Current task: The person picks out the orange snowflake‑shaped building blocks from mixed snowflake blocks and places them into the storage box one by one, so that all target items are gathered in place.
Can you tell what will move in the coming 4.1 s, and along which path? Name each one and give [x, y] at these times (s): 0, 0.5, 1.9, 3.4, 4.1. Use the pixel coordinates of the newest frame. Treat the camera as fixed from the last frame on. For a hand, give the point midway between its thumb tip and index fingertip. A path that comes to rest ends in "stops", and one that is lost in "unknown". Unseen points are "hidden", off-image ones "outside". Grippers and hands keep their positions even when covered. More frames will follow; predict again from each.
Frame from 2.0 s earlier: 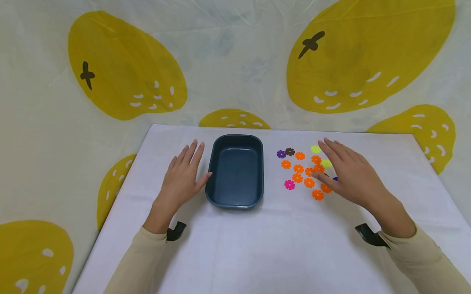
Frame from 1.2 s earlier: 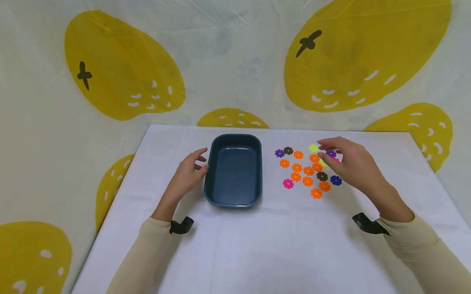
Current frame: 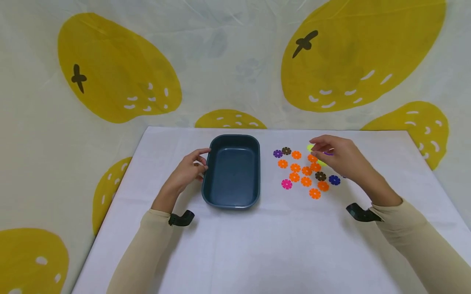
right hand: [318, 150] [313, 151] [305, 153] [302, 155] [301, 155]

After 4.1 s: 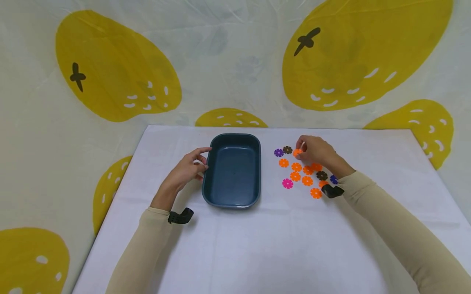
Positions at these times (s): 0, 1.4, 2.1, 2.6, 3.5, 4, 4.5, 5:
orange snowflake block: [297, 153] [299, 155] [297, 155] [292, 154] [278, 153] [268, 154] [260, 154] [255, 154]
right hand: [302, 154] [305, 157] [304, 157] [300, 157] [285, 155] [274, 155] [267, 156] [260, 154]

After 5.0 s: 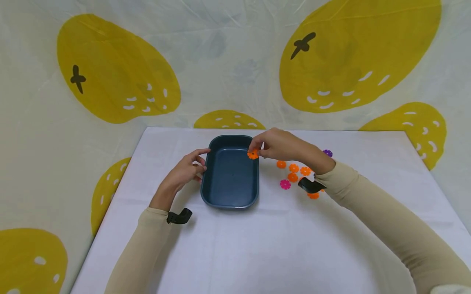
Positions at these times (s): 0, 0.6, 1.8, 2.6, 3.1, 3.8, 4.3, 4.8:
orange snowflake block: [253, 154] [244, 158] [230, 164] [223, 173] [222, 183] [217, 192] stops
right hand: [258, 155] [249, 158] [237, 166] [232, 173] [231, 182] [228, 189] stops

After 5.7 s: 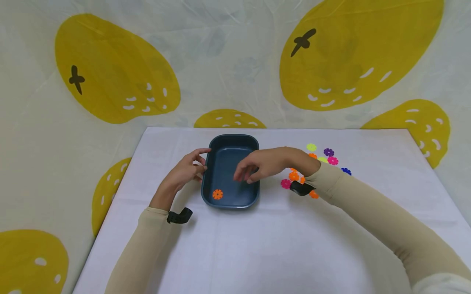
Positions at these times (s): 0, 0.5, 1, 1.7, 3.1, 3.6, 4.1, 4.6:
right hand: [246, 183] [259, 178] [269, 174] [284, 172] [299, 166] stops

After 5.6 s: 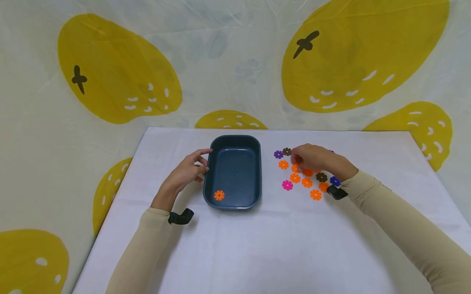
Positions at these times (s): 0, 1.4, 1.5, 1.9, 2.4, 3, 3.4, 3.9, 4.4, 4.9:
orange snowflake block: [296, 168] [289, 168] [289, 168] [286, 167] [282, 162] [277, 158] [272, 158] [263, 159] [257, 161] [249, 162]
right hand: [301, 169] [297, 169] [297, 168] [294, 165] [288, 162] [283, 160] [278, 160] [269, 160] [262, 162] [254, 162]

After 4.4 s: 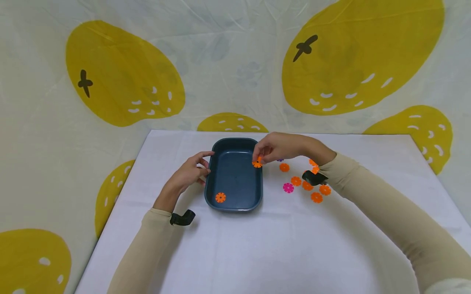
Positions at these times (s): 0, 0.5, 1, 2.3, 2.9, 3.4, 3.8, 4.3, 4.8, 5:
orange snowflake block: [258, 163] [250, 163] [245, 165] [228, 173] [226, 183] [223, 183] stops
right hand: [263, 163] [255, 163] [249, 165] [235, 174] [232, 182] [230, 184] [229, 182] [229, 181] [234, 173] [238, 171]

